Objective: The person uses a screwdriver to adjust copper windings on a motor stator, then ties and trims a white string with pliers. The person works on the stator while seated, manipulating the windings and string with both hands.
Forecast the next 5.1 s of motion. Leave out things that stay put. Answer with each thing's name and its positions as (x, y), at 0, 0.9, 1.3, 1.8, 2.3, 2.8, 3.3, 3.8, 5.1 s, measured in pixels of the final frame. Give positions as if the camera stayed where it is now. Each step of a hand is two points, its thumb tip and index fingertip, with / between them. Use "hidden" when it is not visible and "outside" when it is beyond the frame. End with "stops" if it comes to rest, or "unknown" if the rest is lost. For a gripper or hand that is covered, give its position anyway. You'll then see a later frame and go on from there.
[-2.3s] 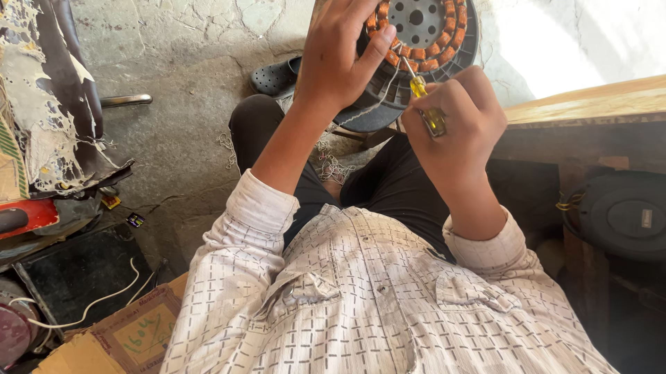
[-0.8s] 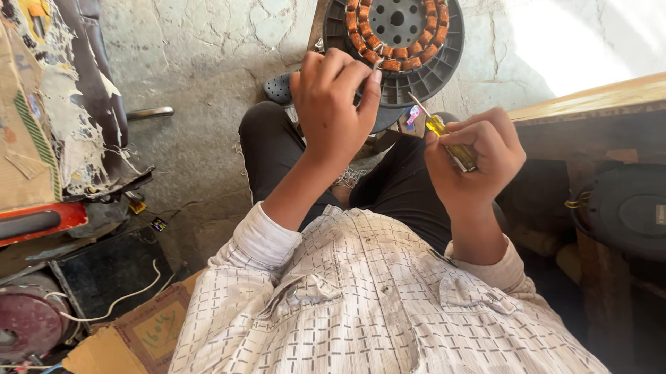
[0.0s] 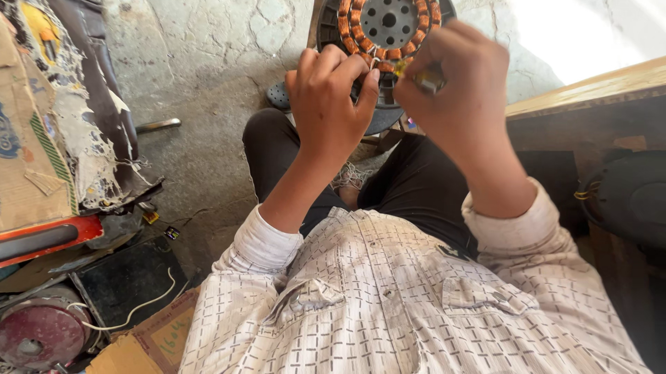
yellow-handled screwdriver: (408, 71) (419, 87) (405, 87) (420, 109) (410, 148) (413, 157) (422, 152) (393, 167) (387, 182)
white string: (374, 60) (378, 60) (383, 50) (367, 87) (352, 94) (345, 93) (342, 98) (340, 89) (335, 96)
left hand: (378, 70)/(366, 71) (380, 70)/(368, 73) (387, 70)/(377, 70) (386, 46)/(382, 48) (358, 22)/(364, 24) (342, 33)/(349, 32) (343, 75)/(327, 64) (342, 49)/(340, 49) (335, 60)/(339, 52)
right hand: (410, 83)/(421, 79) (412, 92)/(429, 97) (401, 98)/(412, 102) (415, 116)/(428, 122) (400, 151)/(415, 154) (403, 158)/(419, 161) (412, 154)/(431, 159) (383, 172)/(402, 172) (381, 185)/(396, 185)

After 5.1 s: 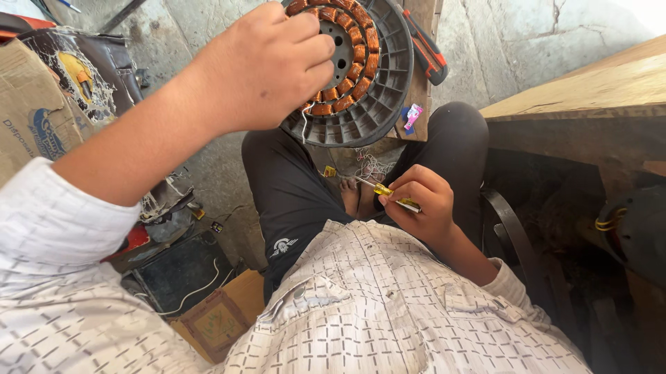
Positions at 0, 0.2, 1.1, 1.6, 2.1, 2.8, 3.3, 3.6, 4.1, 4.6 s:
yellow-handled screwdriver: (386, 193) (391, 192) (381, 107) (379, 103) (391, 114) (373, 92) (392, 97) (381, 85) (399, 90) (388, 78)
white string: (305, 123) (306, 119) (329, 94) (342, 80) (347, 69) (337, 77) (348, 66) (346, 92) (348, 60) (349, 80)
left hand: (304, 82)/(305, 75) (313, 69)/(290, 64) (339, 82)/(326, 84) (348, 72)/(318, 64) (349, 69)/(324, 58) (350, 74)/(322, 64) (359, 63)/(325, 56) (348, 51)/(325, 54) (356, 56)/(323, 49) (348, 50)/(320, 48)
right hand: (380, 197)/(395, 197) (385, 195)/(400, 196) (374, 106)/(395, 110) (379, 104)/(395, 109) (382, 112)/(407, 120) (376, 103)/(395, 111) (387, 107)/(404, 113) (385, 103)/(390, 97) (399, 101)/(407, 101) (392, 92)/(399, 86)

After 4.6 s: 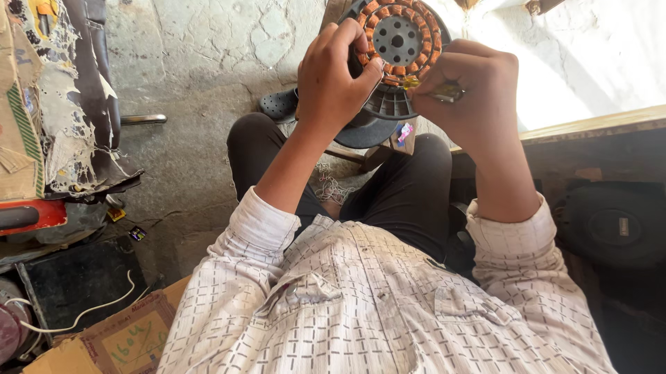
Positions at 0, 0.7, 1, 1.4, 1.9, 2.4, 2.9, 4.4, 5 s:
yellow-handled screwdriver: (416, 84) (416, 81) (404, 102) (416, 97) (413, 86) (425, 104) (408, 101) (408, 91) (402, 99)
white string: (379, 81) (376, 88) (384, 65) (384, 69) (367, 95) (352, 118) (339, 139) (354, 116) (351, 115)
left hand: (379, 59)/(358, 50) (377, 56)/(360, 51) (382, 70)/(364, 50) (383, 73)/(364, 49) (386, 70)/(366, 49) (384, 55)/(366, 47) (379, 57)/(361, 47) (384, 63)/(362, 49) (379, 63)/(356, 47)
right hand: (414, 97)/(426, 91) (410, 96)/(418, 91) (395, 106)/(406, 113) (405, 105)/(420, 105) (412, 105)/(417, 94) (417, 108)/(431, 117) (402, 105)/(413, 112) (401, 109)/(409, 101) (395, 109)/(406, 115)

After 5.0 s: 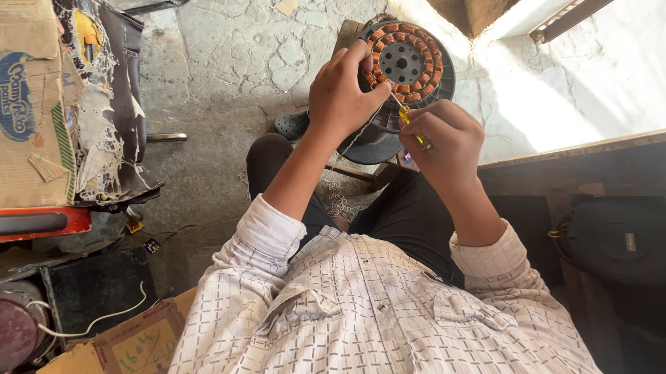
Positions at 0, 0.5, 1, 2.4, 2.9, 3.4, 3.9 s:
yellow-handled screwdriver: (407, 117) (401, 117) (409, 169) (393, 206) (391, 208) (389, 220) (394, 233)
white string: (359, 133) (361, 132) (356, 127) (347, 119) (350, 118) (358, 130) (361, 149)
left hand: (386, 85)/(365, 70) (386, 86)/(365, 71) (381, 89)/(379, 79) (351, 67)/(358, 72) (359, 83)/(360, 78) (362, 98)/(363, 97) (369, 107)/(367, 101)
right hand: (400, 127)/(411, 132) (396, 129)/(407, 134) (400, 170)/(415, 179) (382, 205)/(391, 206) (381, 207)/(390, 208) (380, 221)/(390, 221) (381, 228)/(385, 219)

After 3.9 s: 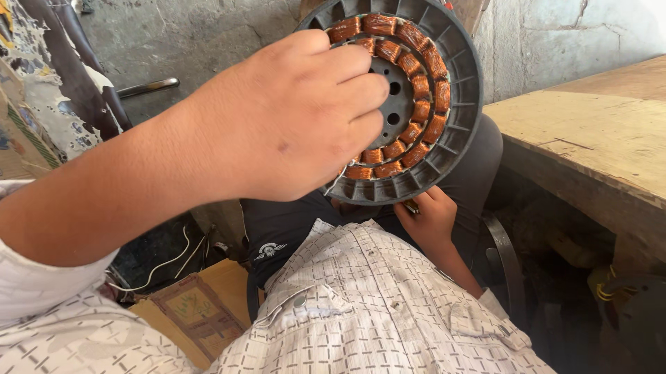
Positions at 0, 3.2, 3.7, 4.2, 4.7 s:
yellow-handled screwdriver: (410, 207) (416, 177) (419, 175) (419, 178) (508, 73)
white string: (337, 181) hidden (333, 133) (339, 79) (336, 163)
right hand: (396, 199)/(400, 191) (404, 169)/(419, 170) (406, 167)/(420, 167) (404, 169)/(420, 170) (494, 55)/(508, 55)

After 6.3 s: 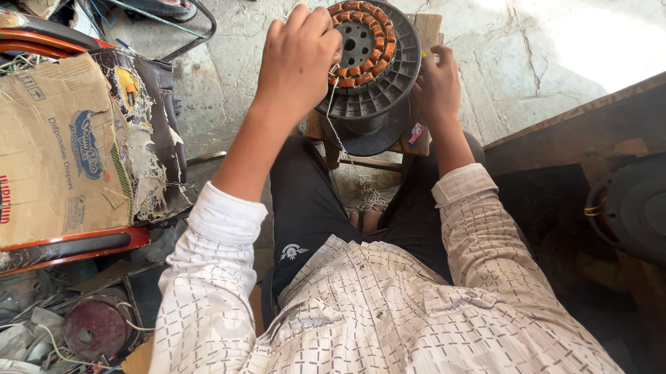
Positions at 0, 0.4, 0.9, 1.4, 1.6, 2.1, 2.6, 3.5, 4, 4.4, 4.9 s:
white string: (329, 109) (333, 106) (338, 103) (345, 114) (344, 114) (341, 111) (332, 109) (353, 119) (366, 108) (368, 133) (358, 152)
red and black pliers: hidden (433, 87) (420, 112) stops
left hand: (334, 50)/(331, 54) (335, 36)/(332, 39) (330, 99)/(302, 88) (358, 162)/(350, 166) (353, 175)/(344, 177) (336, 168)/(329, 166) (357, 147)/(350, 150) (358, 179)/(352, 187) (354, 168)/(349, 165) (365, 63)/(354, 61) (345, 62)/(340, 58)
right hand: (406, 75)/(420, 53) (424, 104)/(440, 85) (413, 117)/(425, 97) (412, 118)/(424, 97) (410, 119)/(423, 96) (410, 119)/(422, 96) (408, 122)/(419, 101) (413, 117)/(423, 100) (417, 113)/(435, 89) (416, 110)/(433, 87) (412, 112)/(429, 90)

